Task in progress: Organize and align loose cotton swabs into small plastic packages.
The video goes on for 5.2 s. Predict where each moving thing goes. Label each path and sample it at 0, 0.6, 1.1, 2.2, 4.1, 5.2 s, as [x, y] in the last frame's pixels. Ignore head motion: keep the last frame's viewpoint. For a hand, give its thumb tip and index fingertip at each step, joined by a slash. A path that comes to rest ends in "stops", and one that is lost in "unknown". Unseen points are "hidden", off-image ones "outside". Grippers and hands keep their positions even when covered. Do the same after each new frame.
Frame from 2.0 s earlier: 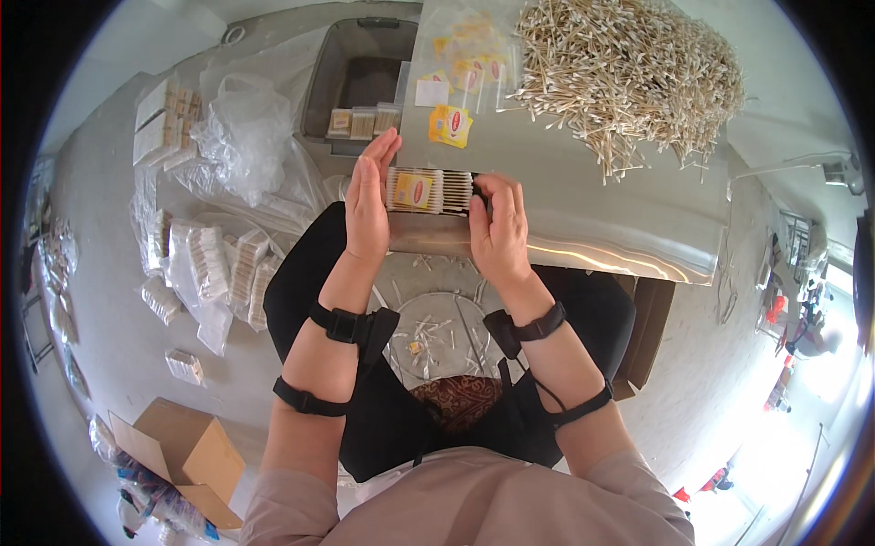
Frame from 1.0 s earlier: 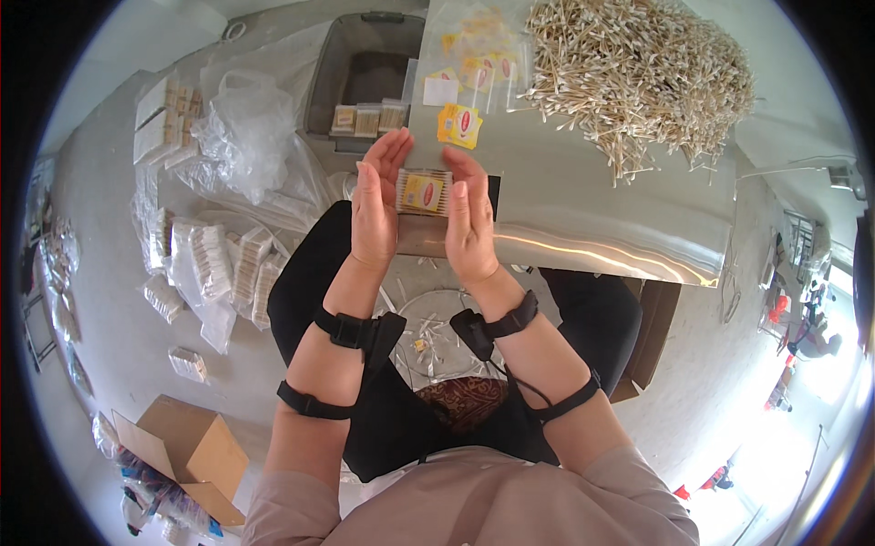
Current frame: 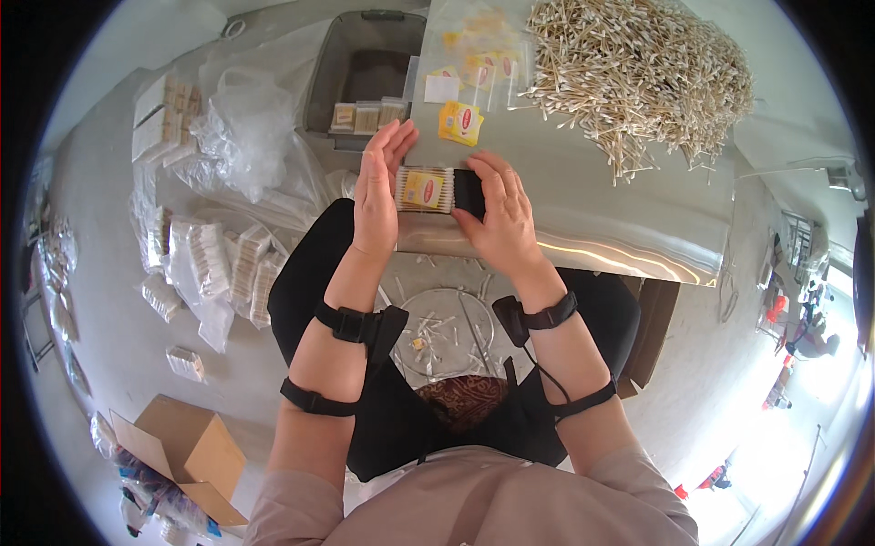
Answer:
left hand: [366, 153]/[398, 122] [367, 148]/[400, 121] [272, 151]/[317, 110] [257, 190]/[287, 156] [571, 206]/[567, 173] [528, 162]/[536, 122]
right hand: [462, 213]/[476, 161] [437, 180]/[454, 144] [421, 293]/[421, 290] [419, 252]/[422, 247] [591, 182]/[592, 177] [602, 156]/[593, 152]

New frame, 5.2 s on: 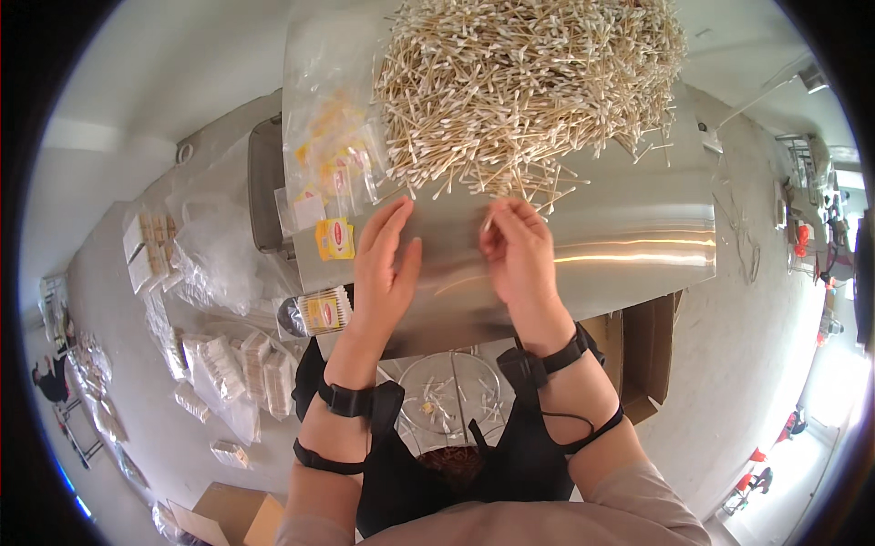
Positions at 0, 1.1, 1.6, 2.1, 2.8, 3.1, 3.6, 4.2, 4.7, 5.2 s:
left hand: [417, 247]/[408, 203] [446, 262]/[453, 245] [402, 239]/[407, 233] [423, 252]/[425, 241] [427, 273]/[425, 267] [420, 259]/[415, 253] [422, 258]/[420, 253] [431, 275]/[425, 274] [430, 275]/[425, 271] [427, 264]/[427, 250]
right hand: [499, 204]/[490, 203] [476, 221]/[469, 199] [489, 212]/[490, 206] [528, 195]/[534, 184] [473, 247]/[469, 238] [454, 259]/[449, 254] [475, 248]/[475, 242] [508, 247]/[506, 240] [494, 251]/[498, 243] [474, 246]/[469, 241]

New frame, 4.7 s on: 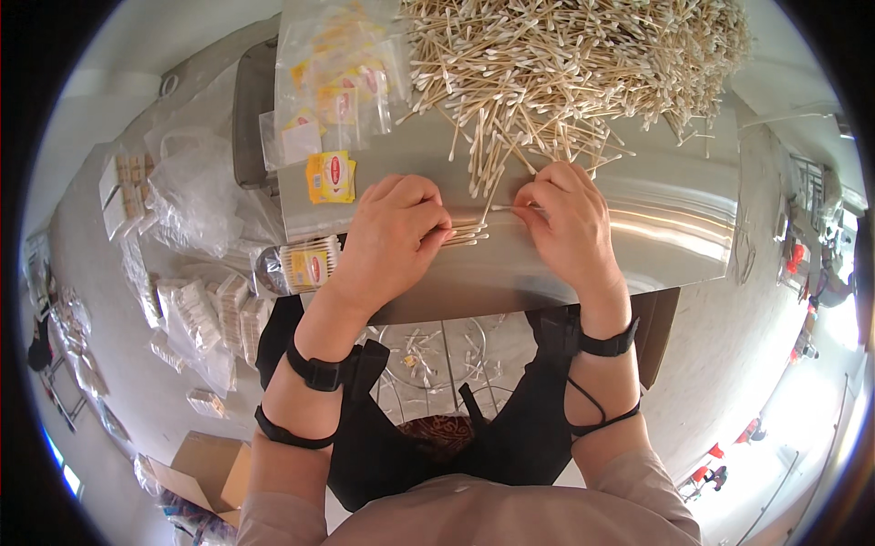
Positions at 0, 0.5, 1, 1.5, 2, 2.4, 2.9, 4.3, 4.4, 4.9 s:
left hand: [443, 230]/[438, 225] [441, 217]/[444, 200] [439, 226]/[444, 210] [443, 226]/[447, 215] [455, 195]/[464, 175] [459, 191]/[459, 178] [432, 176]/[428, 171] [427, 167]/[435, 149] [429, 156]/[439, 131] [461, 201]/[456, 194]
right hand: [520, 211]/[527, 203] [499, 201]/[495, 195] [515, 206]/[513, 202] [537, 204]/[539, 201] [488, 188]/[487, 181] [507, 182]/[505, 178] [520, 176]/[524, 176] [484, 180]/[486, 174] [483, 179]/[481, 169] [489, 174]/[487, 158]

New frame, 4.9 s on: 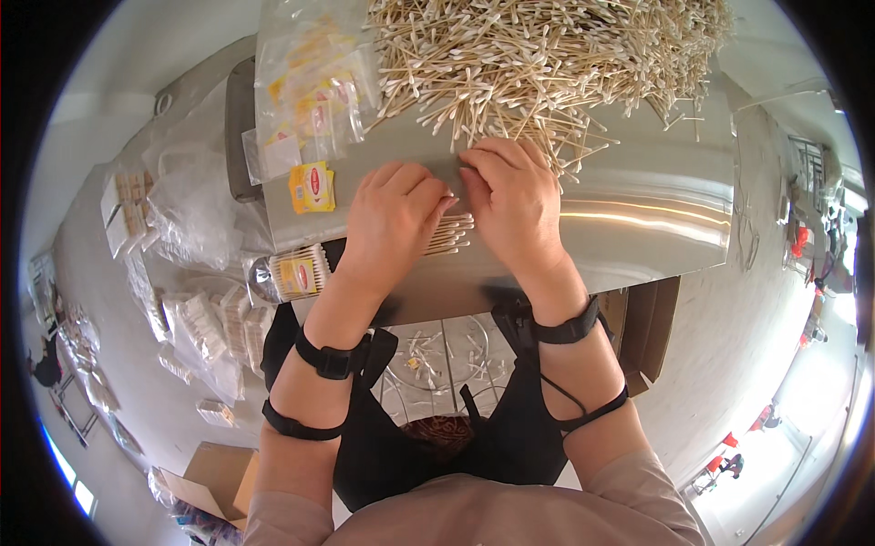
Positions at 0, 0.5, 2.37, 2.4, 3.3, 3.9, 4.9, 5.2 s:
aligned row of cotton swabs: [444, 233] [444, 233] [444, 233] [444, 233] [434, 231] [413, 234] [412, 225] [420, 223]
left hand: [444, 202]/[438, 195] [419, 176]/[413, 174] [401, 162]/[411, 146] [398, 161]/[408, 144] [410, 186]/[418, 170] [350, 223]/[381, 162] [393, 207]/[422, 154] [396, 205]/[427, 155]
right hand: [470, 173]/[465, 157] [455, 155]/[468, 150] [487, 192]/[493, 189] [485, 192]/[490, 189] [478, 182]/[470, 177] [455, 205]/[444, 175] [503, 178]/[463, 162] [504, 179]/[461, 169]

